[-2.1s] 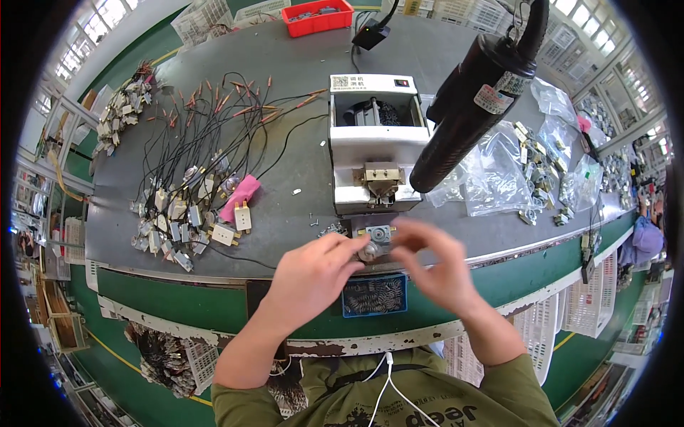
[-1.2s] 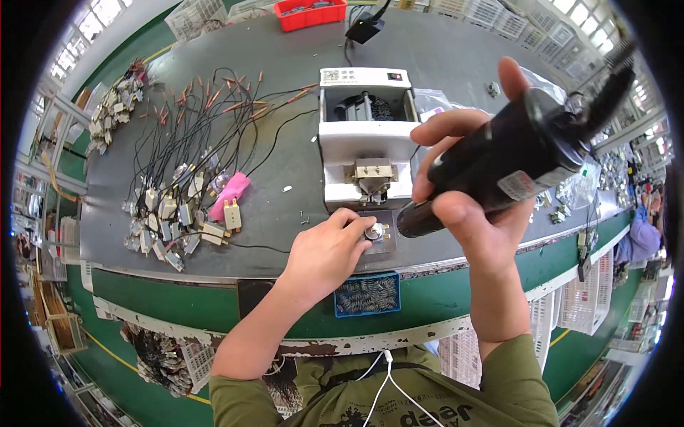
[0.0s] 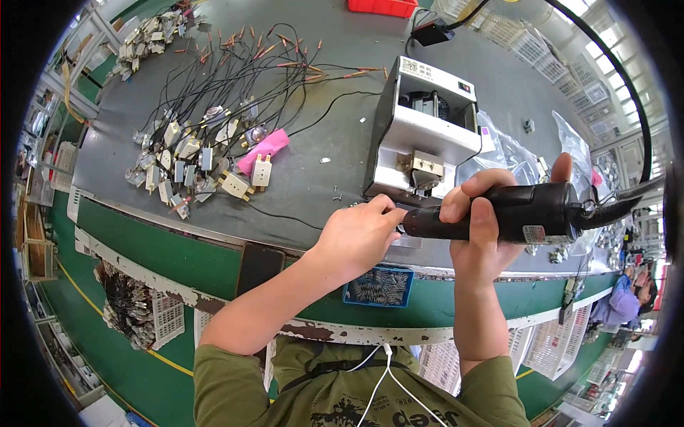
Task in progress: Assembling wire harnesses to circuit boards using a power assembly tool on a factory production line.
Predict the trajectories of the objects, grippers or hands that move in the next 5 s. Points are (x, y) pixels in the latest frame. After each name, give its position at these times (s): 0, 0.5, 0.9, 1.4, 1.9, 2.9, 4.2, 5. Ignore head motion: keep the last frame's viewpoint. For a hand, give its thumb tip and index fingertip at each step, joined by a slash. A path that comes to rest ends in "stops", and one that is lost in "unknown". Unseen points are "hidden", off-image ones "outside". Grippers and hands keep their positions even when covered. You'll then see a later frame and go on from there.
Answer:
black electric screwdriver: (502, 216) (492, 211) (481, 194) (478, 199) (469, 201) (517, 176) (503, 209) (495, 216)
right hand: (471, 198)/(557, 156) (452, 197)/(542, 146) (427, 205)/(506, 106) (418, 192)/(510, 117) (408, 198)/(497, 120) (501, 151)/(574, 118) (468, 193)/(546, 151) (450, 202)/(529, 155)

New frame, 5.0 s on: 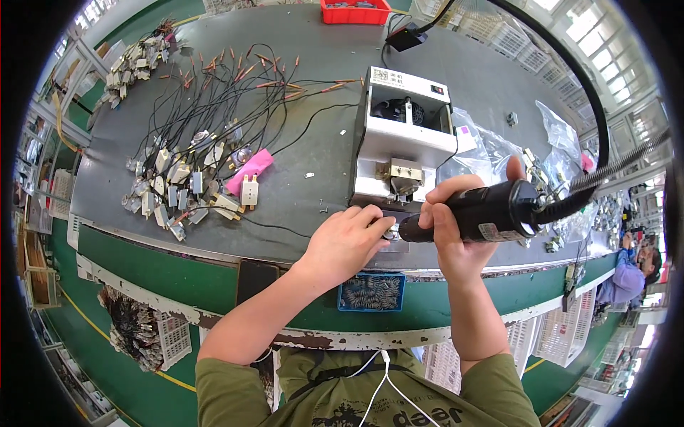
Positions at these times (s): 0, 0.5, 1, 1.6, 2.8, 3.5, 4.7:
black electric screwdriver: (476, 215) (510, 232) (467, 147) stops
small switch assembly with black wire: (393, 231) (394, 244) (339, 231) (145, 250) hidden hidden hidden
small switch block with brass terminals: (226, 206) (226, 206) (226, 206) (226, 206) (279, 285) (347, 275) (377, 234)
left hand: (384, 246)/(390, 222) (380, 256)/(394, 234) (328, 248)/(339, 214) (159, 260)/(143, 237) (268, 285)/(279, 261) (229, 154)/(233, 139) (330, 243)/(335, 229)
right hand: (428, 206)/(504, 150) (475, 218)/(551, 157) (483, 239)/(572, 229) (384, 275)/(379, 241) (346, 302)/(329, 268) (341, 269)/(316, 247) (383, 247)/(379, 224)

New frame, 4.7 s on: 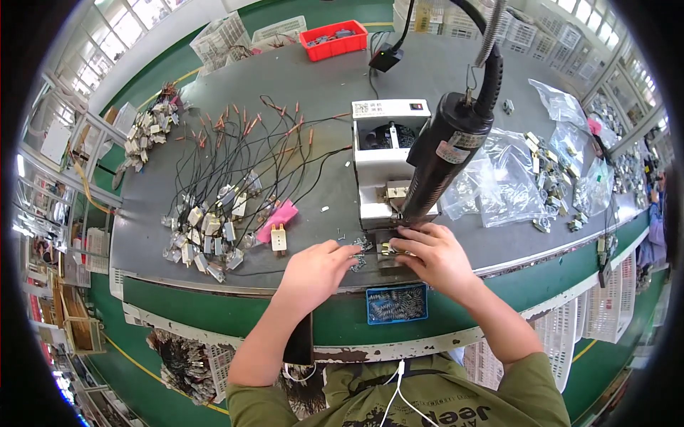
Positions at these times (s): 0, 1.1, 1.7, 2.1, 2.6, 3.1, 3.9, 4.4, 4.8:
black electric screwdriver: (444, 155) (483, 183) (487, 208) (473, 212) (476, 212) (520, 222) (461, 211) (460, 216) (456, 203)
small switch block with brass terminals: (390, 249) (409, 245) (407, 243) (406, 245) (406, 245) (406, 245) hidden hidden hidden
round metal cap with black wire: (356, 256) (404, 245) (402, 243) (403, 244) (404, 244) hidden hidden hidden hidden
left hand: (352, 264)/(355, 250) (401, 257)/(400, 245) (400, 257)/(402, 240) (402, 258)/(403, 241) (401, 257)/(403, 243) (403, 241)/(401, 235) (396, 257)/(392, 240) stops
right hand: (402, 259)/(394, 239) (421, 198)/(470, 114) (434, 221)/(513, 132) (428, 210)/(502, 143) (422, 231)/(468, 138) (489, 231)/(561, 140) (407, 215)/(477, 142) (396, 225)/(457, 145) (402, 238)/(405, 152)

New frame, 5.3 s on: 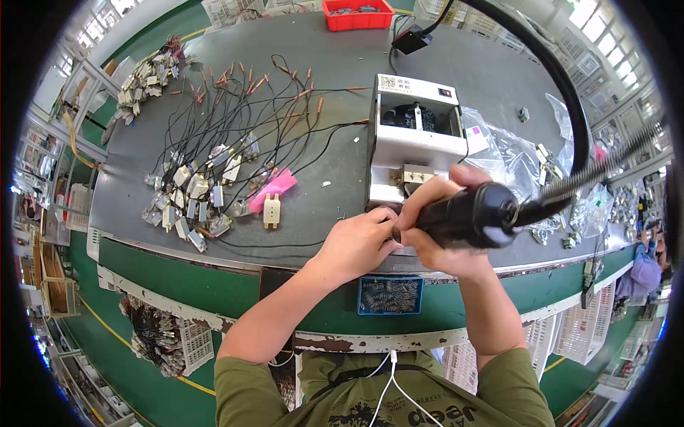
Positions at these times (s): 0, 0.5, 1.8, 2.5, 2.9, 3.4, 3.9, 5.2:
black electric screwdriver: (462, 217) (514, 194) (470, 223) (496, 146) stops
round metal cap with black wire: hidden (399, 228) hidden (377, 243) (378, 245) (374, 248) (377, 251) (381, 246)
left hand: (396, 246)/(392, 231) (394, 243)/(397, 223) (397, 245)/(396, 226) (370, 256)/(374, 234) (370, 257)/(375, 237) (365, 261)/(370, 239) (367, 263)/(372, 241) unknown
right hand: (399, 235)/(450, 153) (465, 186)/(529, 127) (415, 225)/(494, 141) (411, 244)/(409, 222) (415, 274)/(414, 265) (509, 238)/(511, 234) (513, 228)/(510, 217) (412, 237)/(409, 227)

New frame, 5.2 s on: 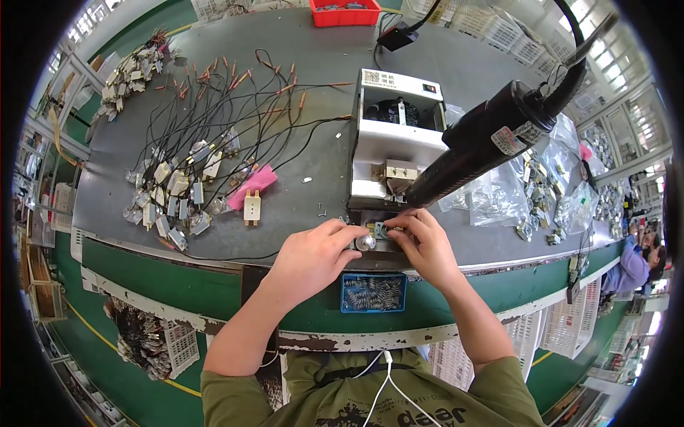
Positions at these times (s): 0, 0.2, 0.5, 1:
black electric screwdriver: (483, 142) (483, 142) (483, 142) (505, 176)
round metal cap with black wire: (363, 243) (364, 243) (369, 239) (385, 229)
right hand: (394, 234)/(391, 224) (405, 235)/(402, 223) (441, 177)/(530, 107) (536, 220)/(502, 99)

